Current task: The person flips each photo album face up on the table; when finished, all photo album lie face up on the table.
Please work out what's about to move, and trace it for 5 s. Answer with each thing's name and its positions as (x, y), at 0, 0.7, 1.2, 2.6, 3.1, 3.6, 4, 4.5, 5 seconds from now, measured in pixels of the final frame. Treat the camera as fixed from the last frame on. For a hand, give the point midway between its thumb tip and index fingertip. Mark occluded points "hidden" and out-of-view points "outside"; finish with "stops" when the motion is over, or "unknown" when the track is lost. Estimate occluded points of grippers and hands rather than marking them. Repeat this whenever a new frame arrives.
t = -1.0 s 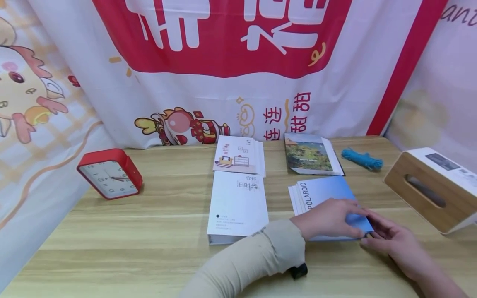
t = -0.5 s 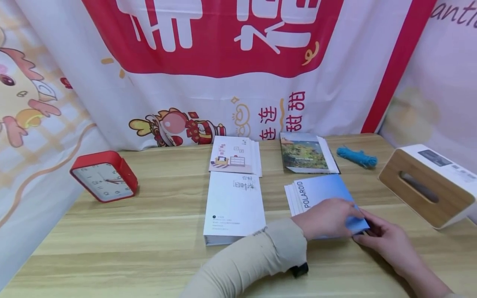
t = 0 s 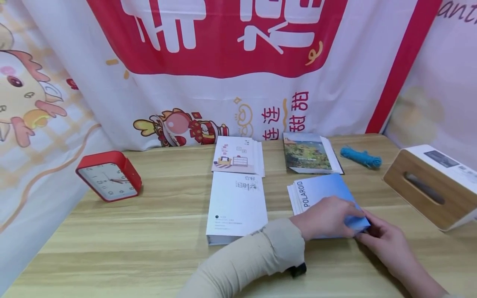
blue Polaroid photo album: (327, 204) (326, 193) (323, 185) (320, 187) (320, 184) (322, 183) (323, 183) (317, 186) (317, 194)
left hand: (357, 224) (350, 204) (341, 196) (315, 196) (325, 198) (331, 199) (333, 200) (324, 187) (317, 199)
right hand: (351, 218) (351, 202) (345, 196) (330, 190) (325, 204) (321, 205) (322, 206) (328, 199) (333, 204)

